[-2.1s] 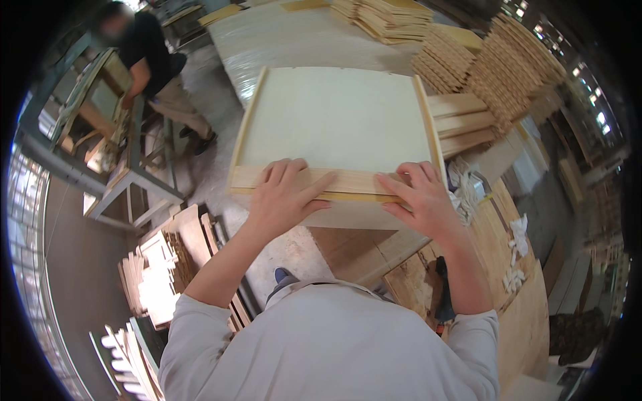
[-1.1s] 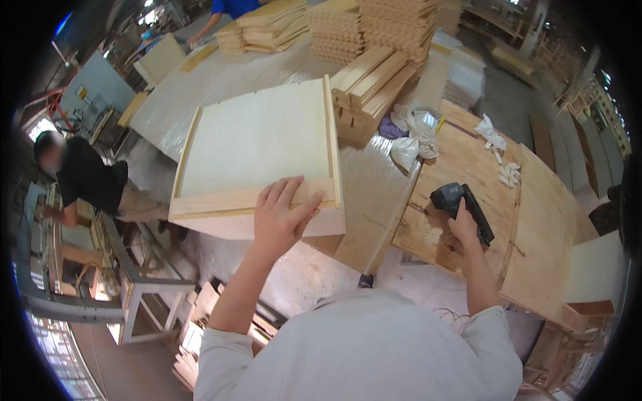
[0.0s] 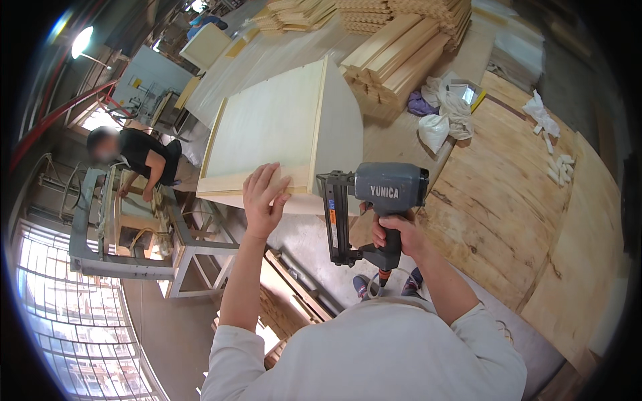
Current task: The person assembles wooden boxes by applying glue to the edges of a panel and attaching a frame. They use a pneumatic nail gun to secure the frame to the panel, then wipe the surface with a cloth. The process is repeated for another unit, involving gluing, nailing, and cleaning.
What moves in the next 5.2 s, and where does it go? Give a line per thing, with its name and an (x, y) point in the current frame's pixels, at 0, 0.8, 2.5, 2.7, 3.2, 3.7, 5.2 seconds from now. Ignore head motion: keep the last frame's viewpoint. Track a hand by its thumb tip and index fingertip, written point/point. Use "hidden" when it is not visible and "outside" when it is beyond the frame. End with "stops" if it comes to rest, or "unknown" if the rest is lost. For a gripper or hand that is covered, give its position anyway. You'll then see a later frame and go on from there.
white wooden drawer box: (283, 138) (284, 138) (290, 138) (288, 138) (290, 137) (294, 135) (303, 151)
gray pneumatic nail gun: (379, 203) (381, 203) (331, 221) (329, 219) (329, 219) (314, 223) (374, 279)
left hand: (291, 192)/(287, 178) (290, 189)/(286, 176) (266, 177)/(268, 165) (267, 177)/(269, 164) (269, 176)/(271, 164) (260, 182)/(260, 167) (326, 280)/(322, 262)
right hand: (381, 222)/(365, 209) (382, 222)/(368, 208) (327, 228)/(326, 231) (323, 226)/(322, 229) (323, 223)/(322, 222) (310, 232)/(310, 236) (392, 284)/(382, 279)

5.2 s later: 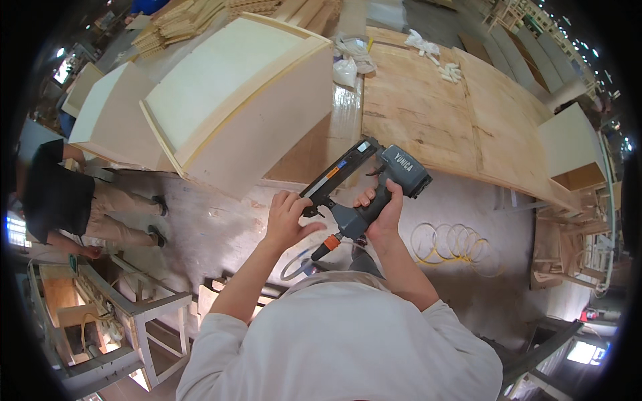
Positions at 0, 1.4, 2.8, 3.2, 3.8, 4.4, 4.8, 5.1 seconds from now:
gray pneumatic nail gun: (373, 182) (452, 269) (388, 281) (391, 282) (409, 227) (427, 224) (408, 225) (400, 231)
left hand: (323, 221)/(310, 204) (436, 250)/(426, 254) (375, 277)/(378, 284) (377, 277)/(380, 284) (396, 196)/(391, 212) (308, 243)/(328, 239) (307, 235)/(323, 226) (294, 246)/(310, 235)
right hand: (389, 181)/(377, 184) (467, 268)/(460, 268) (415, 252)/(407, 260) (415, 251)/(407, 260) (433, 218)/(421, 227) (444, 212)/(434, 215) (427, 213)/(416, 219) (419, 217)/(408, 223)

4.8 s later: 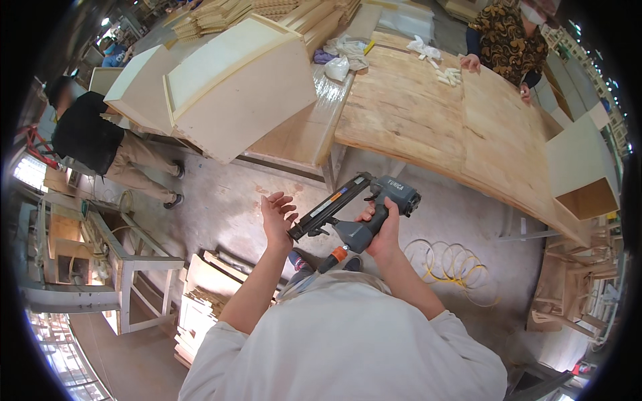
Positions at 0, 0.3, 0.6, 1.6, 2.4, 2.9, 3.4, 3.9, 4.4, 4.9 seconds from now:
white wooden drawer box: (239, 85) (239, 85) (239, 85) (239, 85) (239, 85) (239, 85) (226, 80) (229, 73) stops
gray pneumatic nail gun: (363, 207) (354, 210) (342, 209) (296, 186) (284, 191) (289, 170) (273, 136) (253, 124) (254, 128) (256, 146)
left hand: (264, 196)/(283, 194) (253, 204)/(271, 200) (246, 206)/(264, 202) (245, 220)/(239, 200) (228, 215)/(230, 203) (220, 174)/(226, 165) (209, 104)/(204, 90) (211, 103)/(207, 91) (211, 101)/(208, 90) (197, 110)/(200, 100)
right hand: (386, 198)/(374, 203) (376, 199)/(364, 204) (363, 198)/(352, 204) (314, 165)/(309, 176) (305, 159)/(298, 173) (310, 156)/(297, 161) (266, 155)/(264, 160) (245, 143)/(247, 147) (246, 145)/(248, 145) (247, 167)/(249, 172)

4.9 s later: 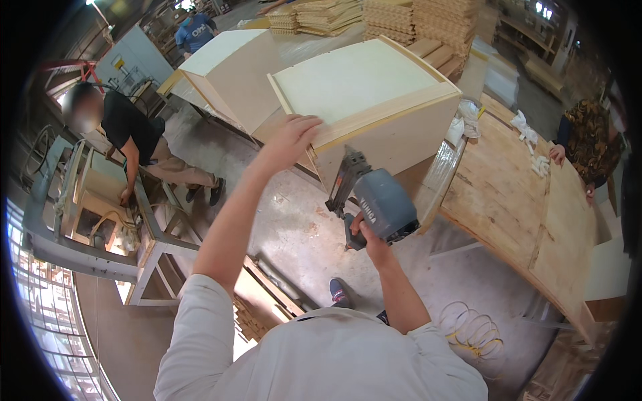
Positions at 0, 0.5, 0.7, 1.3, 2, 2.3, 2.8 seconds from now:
white wooden drawer box: (366, 108) (366, 109) (366, 109) (347, 114) (372, 124) stops
gray pneumatic nail gun: (374, 200) (361, 204) (362, 205) (424, 242) (428, 239) (422, 240) (476, 242)
left hand: (320, 135)/(324, 122) (306, 156)/(311, 133) (309, 155)/(313, 132) (307, 153)/(294, 132) (378, 168)/(364, 153) (377, 168)/(364, 153) (369, 164)/(365, 154)
right hand: (359, 220)/(357, 225) (343, 221)/(347, 221) (345, 220)/(347, 221) (403, 256)/(400, 258) (407, 242)/(415, 229) (401, 243)/(413, 225) (455, 249)/(456, 246)

